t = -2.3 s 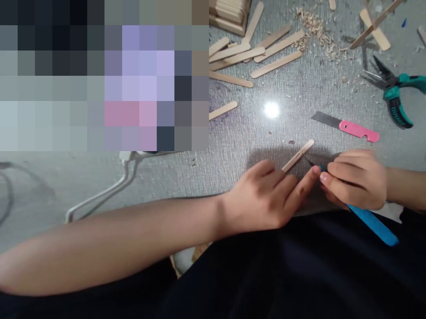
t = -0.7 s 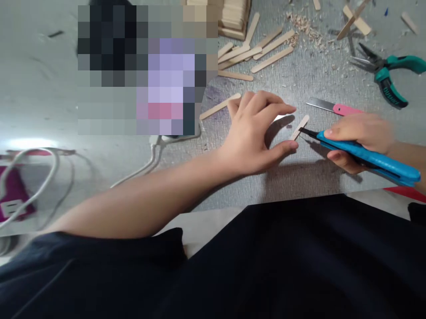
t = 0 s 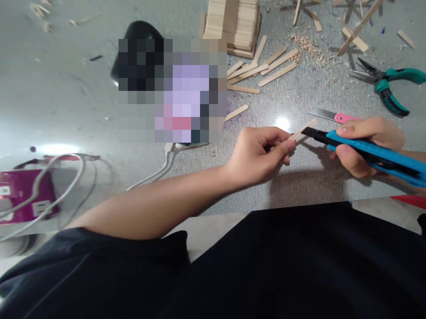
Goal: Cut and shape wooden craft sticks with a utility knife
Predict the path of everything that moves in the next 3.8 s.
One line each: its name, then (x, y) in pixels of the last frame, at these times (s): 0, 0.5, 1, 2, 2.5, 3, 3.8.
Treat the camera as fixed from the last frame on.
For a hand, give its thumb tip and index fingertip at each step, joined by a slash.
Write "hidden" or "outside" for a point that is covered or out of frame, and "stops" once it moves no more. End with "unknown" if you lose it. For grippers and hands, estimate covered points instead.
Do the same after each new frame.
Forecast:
wooden craft stick: (299, 133) (299, 131) (297, 127) (293, 138) (293, 145) (294, 132) (296, 138)
blue utility knife: (369, 140) (373, 124) (371, 134) (343, 175) (347, 176) (335, 170) (356, 167)
left hand: (305, 142)/(292, 153) (305, 140)/(293, 148) (295, 133)/(293, 143) (283, 136)/(282, 150) (283, 142)/(277, 155) (282, 129)/(279, 149) (284, 135)/(285, 151)

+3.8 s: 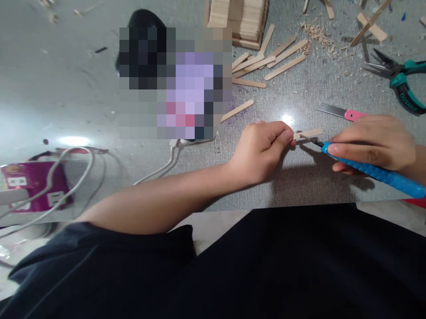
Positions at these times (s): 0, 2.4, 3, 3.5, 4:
wooden craft stick: (303, 136) (304, 155) (304, 155) (305, 151) (306, 145)
blue utility knife: (367, 168) (374, 172) (371, 193) (360, 191) hidden
left hand: (291, 132)/(291, 149) (296, 147)/(296, 148) (295, 147)/(294, 149) (297, 147)/(293, 151) (300, 152)/(292, 154)
right hand: (332, 159)/(323, 158) (339, 177)/(334, 172) (332, 187)/(334, 183) (329, 180)/(336, 181) unknown

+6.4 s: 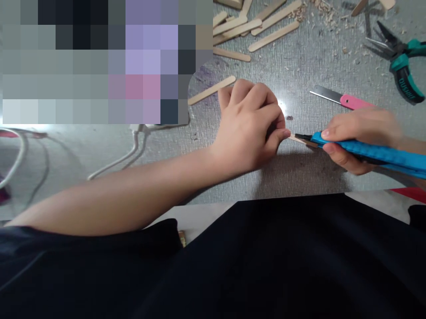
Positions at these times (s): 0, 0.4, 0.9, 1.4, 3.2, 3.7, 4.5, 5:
wooden craft stick: (295, 137) (296, 134) (297, 132) (297, 132) (271, 135) (274, 119) (277, 101) (277, 81)
blue utility knife: (369, 152) (368, 156) (367, 127) (366, 116) (364, 74) (356, 73) (358, 88) (358, 88)
small pink-handled folding knife: (347, 101) (347, 101) (347, 101) (347, 101) (347, 101) (347, 101) (345, 77) (313, 93)
left hand: (285, 133)/(277, 131) (286, 126)/(276, 136) (284, 122)/(279, 133) (285, 119)/(281, 133) (293, 113)/(262, 118) (286, 112)/(267, 117) (288, 107)/(278, 76) (283, 95)/(280, 109)
right hand: (322, 148)/(320, 146) (336, 153)/(327, 153) (335, 127)/(329, 120) (342, 102)/(337, 111) (376, 65)/(349, 74) (341, 101)/(342, 92) (337, 84)/(344, 91) (303, 75)/(308, 94)

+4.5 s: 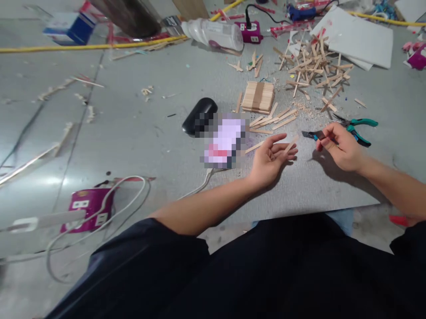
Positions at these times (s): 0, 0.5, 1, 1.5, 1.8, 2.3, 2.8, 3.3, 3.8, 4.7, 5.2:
wooden craft stick: (286, 151) (286, 142) (286, 147) (287, 148) (287, 151) (287, 148) (289, 147) (289, 148) (291, 150) stops
small pink-handled folding knife: (320, 136) (305, 146) (304, 153) (304, 156) (303, 156) (304, 153) (304, 154) (307, 153) (309, 155) (312, 163) (312, 162)
left hand: (293, 153)/(286, 138) (290, 148)/(288, 154) (284, 154)/(287, 157) (286, 153)/(286, 162) (286, 156)/(286, 164) (286, 151)/(287, 160) (289, 149)/(289, 161) (286, 154)/(289, 159) (289, 156)/(291, 161) (291, 157)/(289, 169) (291, 153)/(293, 163)
right hand: (317, 140)/(322, 142) (299, 140)/(303, 146) (297, 153)/(301, 159) (296, 156)/(305, 165) (292, 156)/(311, 166) (291, 155)/(307, 163) (294, 157)/(303, 163) (295, 151)/(304, 155) (296, 152)/(302, 155) (291, 157)/(303, 159) (292, 154)/(301, 157)

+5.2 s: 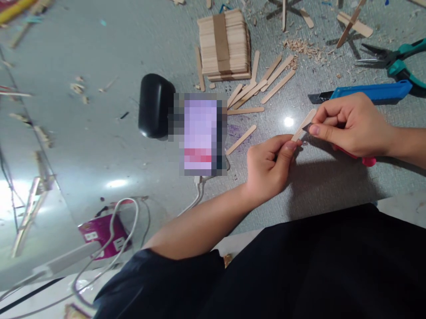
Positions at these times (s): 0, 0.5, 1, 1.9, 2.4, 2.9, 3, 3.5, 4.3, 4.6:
small pink-handled folding knife: (334, 144) (331, 143) (329, 134) (325, 136) (328, 152) (323, 127) (322, 128) (324, 138) (322, 133) (326, 131)
left hand: (299, 139)/(305, 148) (300, 138)/(305, 143) (301, 139)/(306, 149) (304, 146)/(306, 150) (303, 139)/(303, 155) (303, 140)/(306, 148) (303, 140)/(305, 149) (306, 151)/(306, 153) (301, 140)/(305, 148) (301, 141)/(305, 148)
right hand: (301, 136)/(316, 138) (305, 137)/(319, 139) (304, 135)/(319, 138) (305, 133)/(310, 136) (309, 148)/(324, 148) (306, 130)/(317, 138) (307, 130)/(311, 136) (306, 137)/(317, 137) (307, 136)/(315, 137) (316, 133)/(307, 132)

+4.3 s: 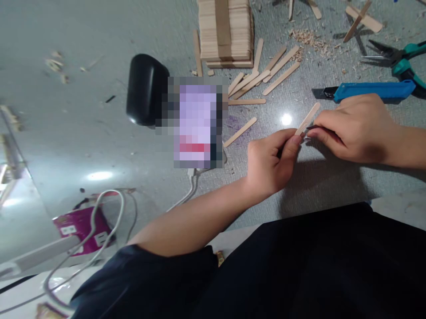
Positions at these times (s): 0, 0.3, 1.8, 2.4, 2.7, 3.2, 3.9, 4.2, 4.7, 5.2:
wooden craft stick: (305, 123) (305, 125) (302, 139) (301, 136) stops
small pink-handled folding knife: (324, 129) (328, 128) (315, 129) (311, 132) (309, 134) (308, 132) (306, 133) (317, 125) (307, 136) (306, 136)
left hand: (303, 134)/(306, 144) (304, 136)/(306, 144) (291, 133)/(298, 130) (288, 135)/(297, 136) (289, 135)/(297, 135) (291, 133)/(297, 135) (294, 128)/(282, 130) (287, 130)/(282, 130) (288, 131)/(285, 132) (287, 132)/(285, 134)
right hand: (309, 131)/(315, 134) (318, 130)/(308, 129) (315, 128)/(315, 129) (311, 130)/(320, 129) (314, 127)/(321, 130) (311, 128)/(318, 132) (309, 126)/(315, 131) (315, 122)/(322, 126) (307, 129)/(321, 139) (308, 130)/(319, 138)

